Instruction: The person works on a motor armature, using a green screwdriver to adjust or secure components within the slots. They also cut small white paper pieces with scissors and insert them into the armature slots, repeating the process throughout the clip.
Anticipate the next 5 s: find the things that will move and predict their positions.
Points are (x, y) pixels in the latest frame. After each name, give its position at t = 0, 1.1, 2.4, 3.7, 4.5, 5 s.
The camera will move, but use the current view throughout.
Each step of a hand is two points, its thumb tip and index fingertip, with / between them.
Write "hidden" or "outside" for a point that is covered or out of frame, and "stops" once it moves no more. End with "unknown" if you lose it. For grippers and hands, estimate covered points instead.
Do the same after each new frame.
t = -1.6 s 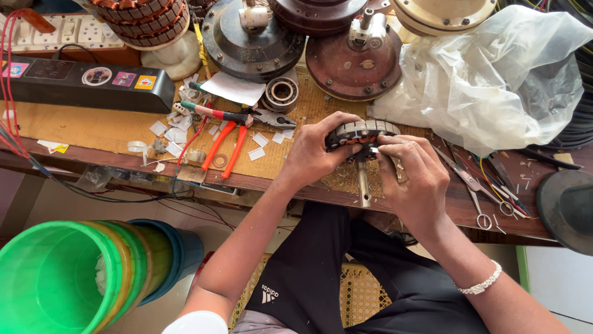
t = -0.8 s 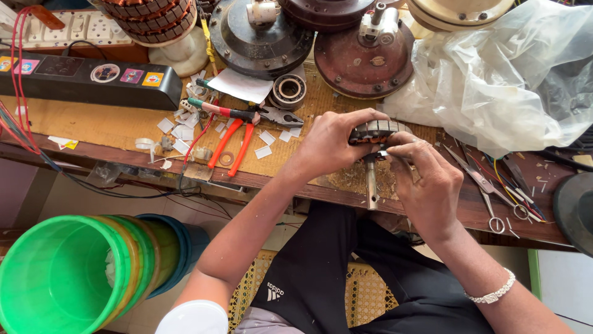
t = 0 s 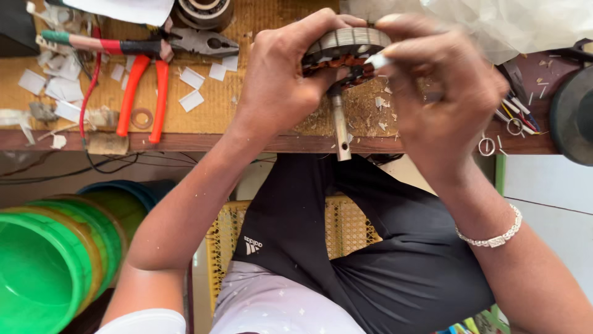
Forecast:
motor armature with copper windings: (345, 54) (350, 56) (354, 67) (349, 57) (342, 46) (339, 44)
small white paper piece: (376, 61) (360, 61) (365, 73) hidden hidden hidden
left hand: (349, 63)/(353, 27) (358, 69)/(363, 30) (348, 84)/(361, 51) (347, 78)/(350, 44) (344, 68)/(350, 36) (340, 66)/(349, 26)
right hand: (379, 54)/(388, 55) (375, 65)/(372, 54) (380, 83)/(378, 82) (368, 80)/(357, 64) (373, 70)/(353, 49) (378, 74)/(355, 46)

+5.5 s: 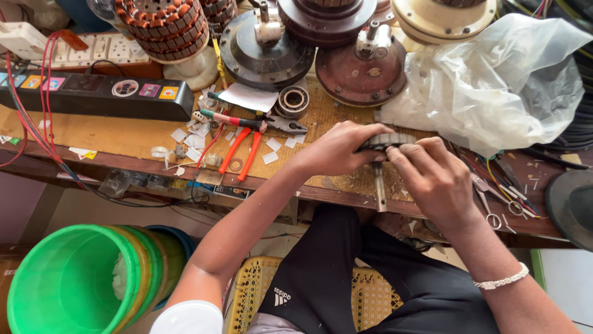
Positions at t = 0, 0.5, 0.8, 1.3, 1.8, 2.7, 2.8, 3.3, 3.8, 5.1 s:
motor armature with copper windings: (385, 144) (377, 143) (370, 156) (375, 159) (370, 165) (370, 169) (372, 168) (374, 155) (371, 155) (376, 154)
left hand: (384, 158)/(394, 133) (369, 155)/(388, 129) (364, 169)/(377, 138) (375, 176)/(371, 146) (375, 179)/(365, 155) (377, 178)/(363, 160) (376, 177)/(366, 159) (377, 165)/(368, 145) (377, 166)/(367, 147) (376, 160)/(378, 142)
right hand: (401, 166)/(393, 148) (391, 156)/(401, 122) (382, 171)/(383, 131) (387, 176)/(384, 138) (383, 180)/(384, 145) (379, 181)/(382, 155) (387, 182)/(385, 150) (388, 169)/(387, 139) (388, 169)/(385, 142) (393, 166)/(385, 138)

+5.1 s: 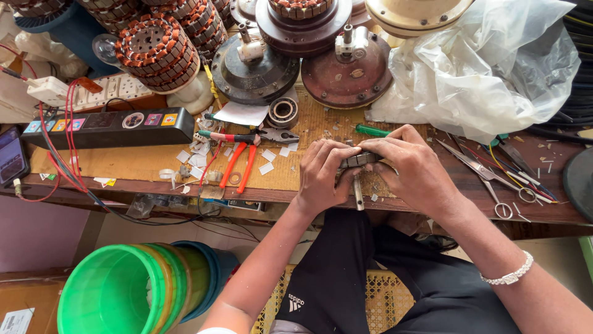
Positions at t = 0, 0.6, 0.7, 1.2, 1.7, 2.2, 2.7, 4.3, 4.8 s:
motor armature with copper windings: (357, 161) (355, 163) (355, 163) (356, 165) (357, 163) (357, 164) (362, 166) (387, 172) (386, 174)
green-handled screwdriver: (383, 134) (383, 134) (383, 134) (383, 134) (383, 134) (383, 134) (383, 134) (485, 178) (426, 194)
left hand: (359, 166)/(355, 149) (355, 168)/(350, 154) (355, 168)/(348, 155) (356, 172)/(357, 156) (356, 168)/(353, 153) (356, 168)/(352, 153) (361, 175)/(359, 154) (375, 184)/(377, 164) (377, 185)/(382, 168)
right hand: (376, 170)/(362, 143) (372, 174)/(361, 147) (372, 173)/(361, 148) (375, 172)/(363, 147) (373, 173)/(362, 149) (373, 174)/(363, 150) (382, 178)/(368, 151) (459, 168)/(459, 157) (419, 201)/(434, 194)

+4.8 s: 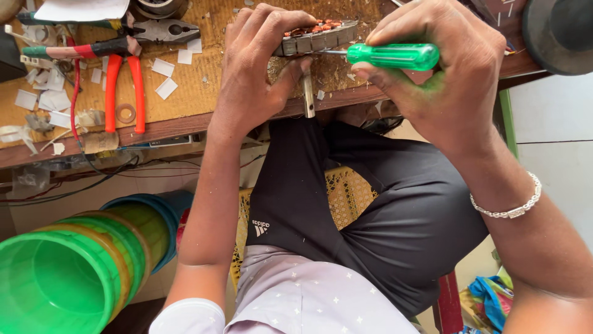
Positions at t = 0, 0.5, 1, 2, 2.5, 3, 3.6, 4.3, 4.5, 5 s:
motor armature with copper windings: (310, 39) (309, 43) (314, 45) (298, 51) (294, 52) (294, 52) (294, 53) (287, 40) stops
green-handled screwdriver: (372, 55) (371, 69) (358, 92) (376, 78) (362, 82) (351, 83) (344, 79) (431, 20) (440, 25) (428, 41)
left hand: (301, 61)/(303, 29) (303, 71)/(306, 29) (314, 61)/(320, 24) (300, 71)/(294, 39) (297, 72)/(291, 37) (297, 70)/(290, 40) (295, 72)/(287, 46) (295, 63)/(273, 23) (297, 68)/(276, 31) (298, 79)/(279, 40)
right hand: (363, 68)/(386, 50) (354, 70)/(383, 64) (340, 87)/(363, 79) (358, 83)/(378, 68) (344, 82)/(363, 72) (333, 87)/(347, 74) (330, 84)/(341, 71) (416, 33)/(439, 9) (417, 34)/(445, 16) (424, 59)/(451, 34)

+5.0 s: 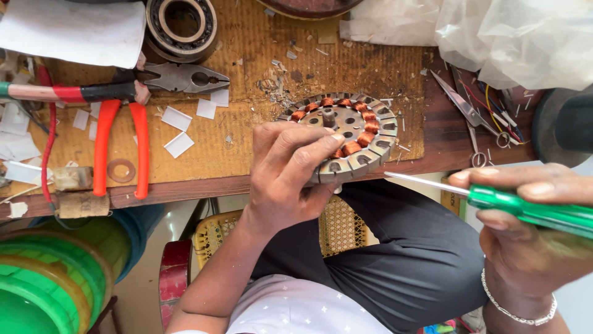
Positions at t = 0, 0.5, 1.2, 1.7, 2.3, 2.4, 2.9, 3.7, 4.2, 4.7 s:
motor armature with copper windings: (338, 133) (342, 133) (339, 139) (340, 141) (343, 133) (353, 133) (373, 132) (378, 134) (383, 135) (383, 134)
green-handled screwdriver: (505, 202) (498, 202) (448, 195) (423, 186) (456, 153) (504, 178) (498, 223) (480, 210) (448, 206) (455, 198)
left hand: (339, 170)/(335, 138) (338, 169)/(334, 143) (341, 171)/(329, 149) (343, 178)/(329, 150) (350, 162)/(342, 137) (357, 164)/(357, 134) (371, 159)/(380, 133) (376, 160)/(385, 136) (380, 155)/(393, 134) (372, 154)/(390, 134)
right hand: (490, 209)/(525, 197) (479, 212)/(519, 192) (418, 191)/(450, 173) (402, 182)/(429, 158) (438, 153)/(469, 127) (477, 176)/(511, 146) (462, 214)/(507, 198) (450, 204)/(490, 190) (419, 191)/(447, 191) (439, 199)/(461, 191)

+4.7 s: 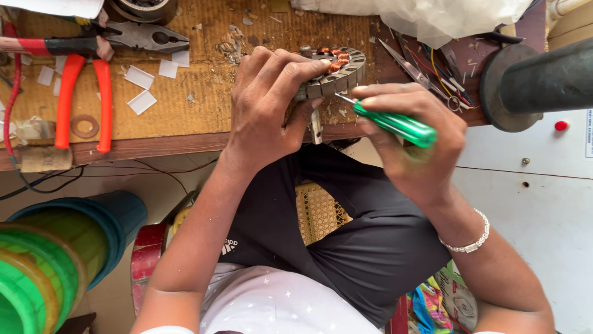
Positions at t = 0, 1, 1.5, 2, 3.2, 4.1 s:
motor armature with copper windings: (319, 73) (310, 60) (313, 70) (324, 72) (312, 64) (314, 65)
green-handled screwdriver: (378, 116) (390, 81) (398, 63) (437, 115) (397, 113) (402, 111)
left hand: (314, 97)/(322, 68) (314, 102)/(318, 53) (311, 112)/(319, 66) (315, 95)/(324, 58) (318, 92)/(324, 53) (319, 94)/(327, 50)
right hand: (366, 120)/(381, 108) (365, 77)/(384, 63) (382, 61)/(395, 46) (423, 118)/(441, 96) (376, 118)/(396, 110) (382, 111)/(403, 105)

